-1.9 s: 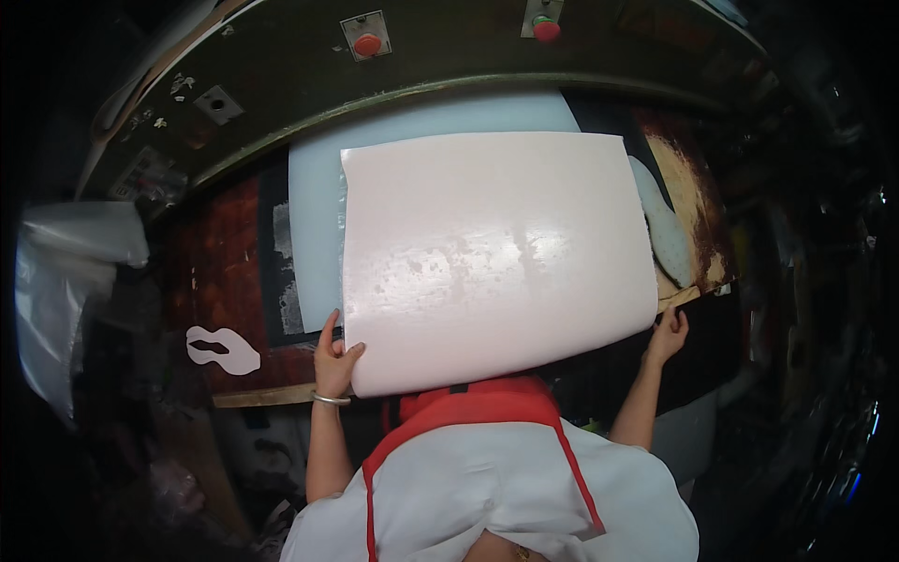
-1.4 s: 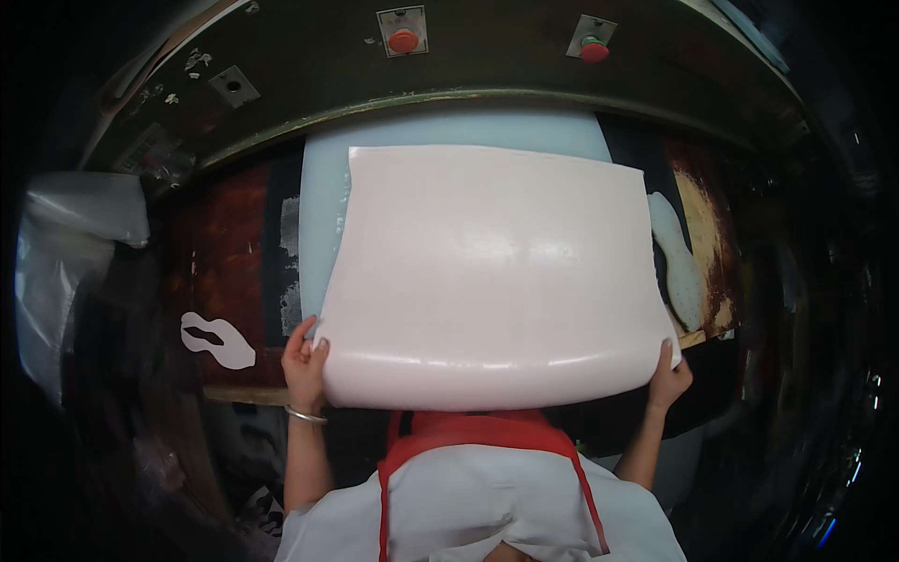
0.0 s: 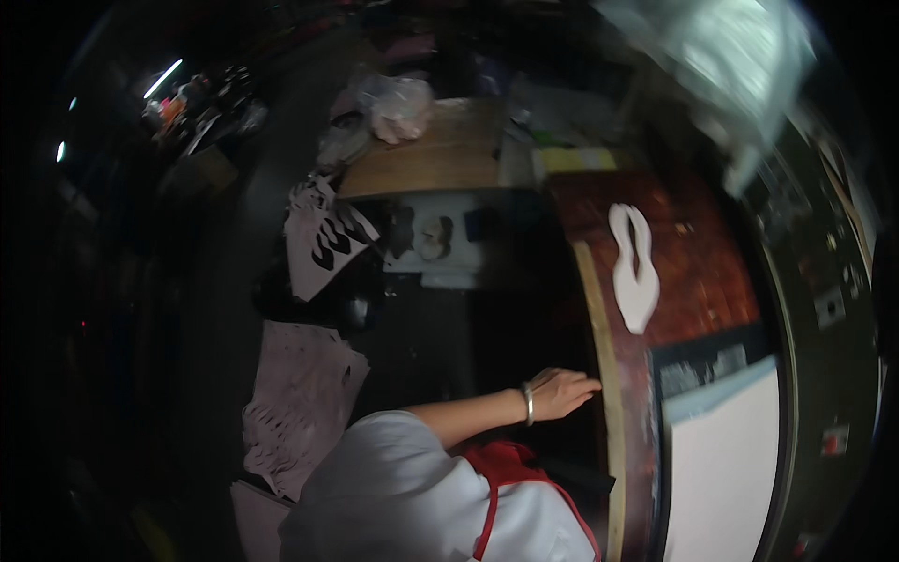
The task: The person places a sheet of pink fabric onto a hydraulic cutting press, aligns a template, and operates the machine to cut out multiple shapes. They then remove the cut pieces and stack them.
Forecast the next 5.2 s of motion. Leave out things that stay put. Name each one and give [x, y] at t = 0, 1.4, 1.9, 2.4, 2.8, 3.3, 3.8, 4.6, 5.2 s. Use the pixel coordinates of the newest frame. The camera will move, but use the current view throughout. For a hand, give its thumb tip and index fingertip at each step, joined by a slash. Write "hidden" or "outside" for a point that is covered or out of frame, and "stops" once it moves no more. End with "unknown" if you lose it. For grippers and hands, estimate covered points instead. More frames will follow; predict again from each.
black marker pen: hidden [521, 162] [546, 175] [532, 174] [469, 160] [323, 260] [276, 289] [192, 273] [214, 196]
left hand: [590, 395]/[598, 386] [376, 232]/[376, 231] [352, 229]/[354, 231] [335, 275]/[335, 279] [366, 304]/[368, 309] [343, 379]/[347, 384] [297, 433]/[295, 433] [185, 289]/[185, 285] [202, 209]/[199, 216]
right hand: outside [512, 168]/[526, 170] [540, 186]/[551, 189] [533, 179]/[539, 177] [465, 166]/[472, 160] [320, 271]/[330, 274] [275, 294]/[276, 293] [185, 272]/[187, 283] [214, 194]/[212, 197]

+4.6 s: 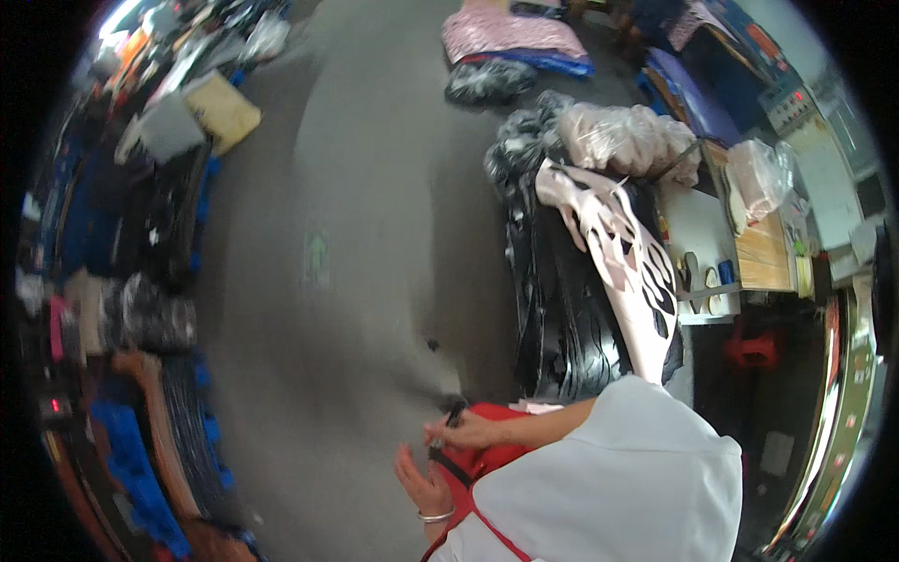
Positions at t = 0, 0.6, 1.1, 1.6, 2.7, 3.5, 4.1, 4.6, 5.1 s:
black marker pen: [449, 421] [516, 205] [586, 208] [581, 211] [615, 155] [612, 159] stops
left hand: [434, 463]/[415, 450] [421, 225]/[407, 247] [525, 154]/[511, 149] [606, 159]/[614, 158] [594, 152]/[602, 154] [594, 152]/[605, 156] stops
right hand: [425, 428]/[429, 445] [497, 194]/[484, 199] [584, 192]/[578, 190] [582, 201]/[579, 201] [617, 152]/[623, 152] [615, 158]/[620, 157] stops

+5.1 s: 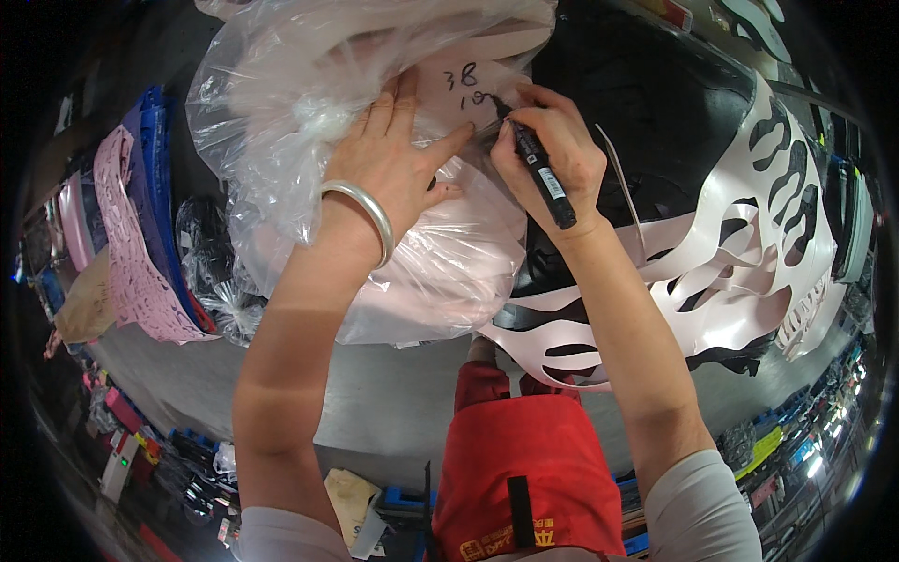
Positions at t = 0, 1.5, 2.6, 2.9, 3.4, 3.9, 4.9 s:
black marker pen: [537, 163] [624, 285] [560, 142] [618, 222] outside outside [630, 502]
left hand: [449, 183]/[469, 122] [477, 175]/[477, 114] [485, 187]/[495, 135] [494, 188]/[497, 134] [570, 306]/[565, 254] [535, 494]/[527, 477] outside/[662, 561]
right hand: [509, 127]/[519, 110] [605, 292]/[611, 272] [520, 108]/[527, 101] [579, 175]/[577, 169] [601, 483]/[599, 479] [610, 540]/[606, 539] outside

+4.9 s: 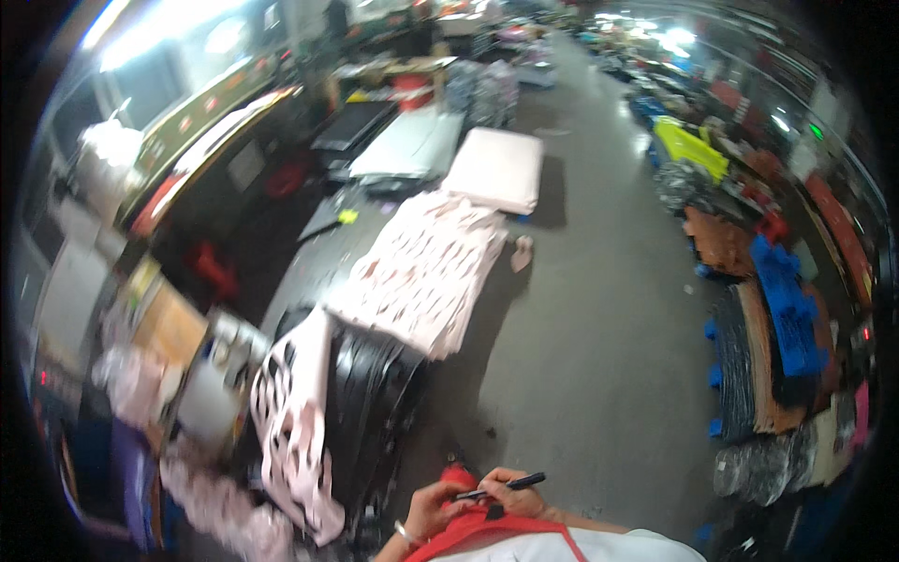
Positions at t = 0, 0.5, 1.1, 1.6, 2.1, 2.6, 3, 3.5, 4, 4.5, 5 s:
pink fabric sheet: hidden hidden hidden [211, 144] [211, 144] [211, 144] [211, 144] [211, 144] [217, 143] [223, 159] [225, 163]
black marker pen: [508, 485] [524, 361] [493, 150] [462, 158] [250, 273] [157, 352] hidden hidden hidden hidden hidden
left hand: [470, 504]/[468, 493] [489, 336]/[490, 352] [499, 182]/[490, 188] [461, 168]/[467, 181] [202, 278]/[203, 283] [196, 345]/[188, 352] [236, 211]/[237, 209] [219, 152]/[217, 148] [205, 167]/[201, 168] [190, 185]/[188, 191] [194, 184]/[191, 190]
right hand: [485, 481]/[480, 490] [497, 312]/[490, 330] [502, 153]/[500, 164] [466, 152]/[467, 165] [311, 193]/[314, 197] [308, 190]/[312, 190] [278, 176]/[280, 177] [263, 129]/[263, 131] [257, 122]/[258, 122] [270, 114]/[271, 105] [272, 111]/[271, 104]

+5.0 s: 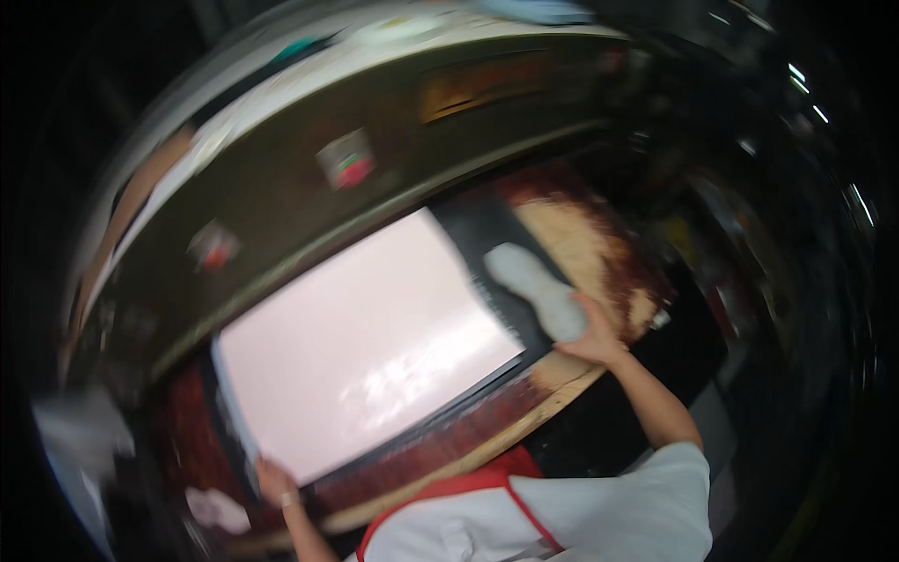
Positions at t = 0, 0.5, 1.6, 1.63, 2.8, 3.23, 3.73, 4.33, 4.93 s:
pink fabric sheet: [362, 344] [367, 336] [405, 372] stops
sole-shaped cutting die: [537, 291] [322, 366] [301, 384] [301, 384] [270, 423] [299, 412] [241, 333] [241, 333] [245, 349]
left hand: [265, 458]/[259, 453] [293, 441]/[284, 436] [291, 451]/[288, 446] [291, 449]/[290, 445] [303, 486]/[284, 466] [305, 495]/[286, 476] [298, 398]/[293, 399] [281, 380]/[283, 390] [323, 477]/[322, 483]
right hand: [562, 344]/[574, 297] [352, 423]/[352, 372] [384, 203]/[437, 172] [385, 208]/[435, 175] [315, 478]/[295, 410] [371, 461]/[341, 399] [381, 152]/[415, 133] [377, 323]/[385, 317] [312, 399]/[290, 339]

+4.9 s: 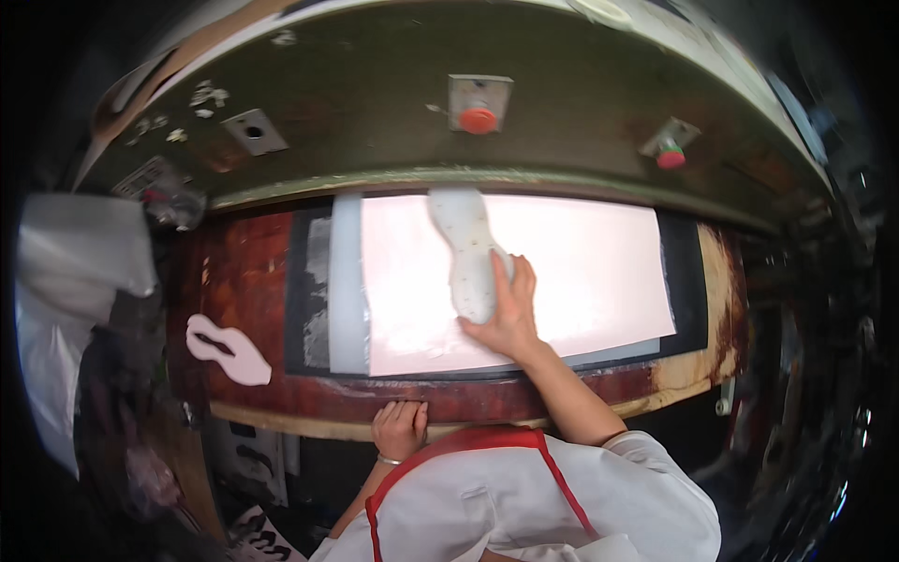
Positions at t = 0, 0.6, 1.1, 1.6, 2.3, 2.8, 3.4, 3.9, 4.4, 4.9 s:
sole-shaped cutting die: [471, 253] [520, 246] [546, 216] [551, 219] [558, 223] [535, 273] [584, 284] [609, 273] stops
left hand: [425, 401]/[419, 406] [425, 408]/[417, 411] [448, 320]/[440, 323] [444, 240]/[435, 249] [454, 324]/[446, 331] [458, 409]/[451, 415] [442, 439]/[436, 444] [466, 393]/[465, 394] [524, 260]/[515, 270] [532, 273]/[524, 281]
right hand: [467, 321]/[494, 254] [529, 318]/[559, 249] unknown

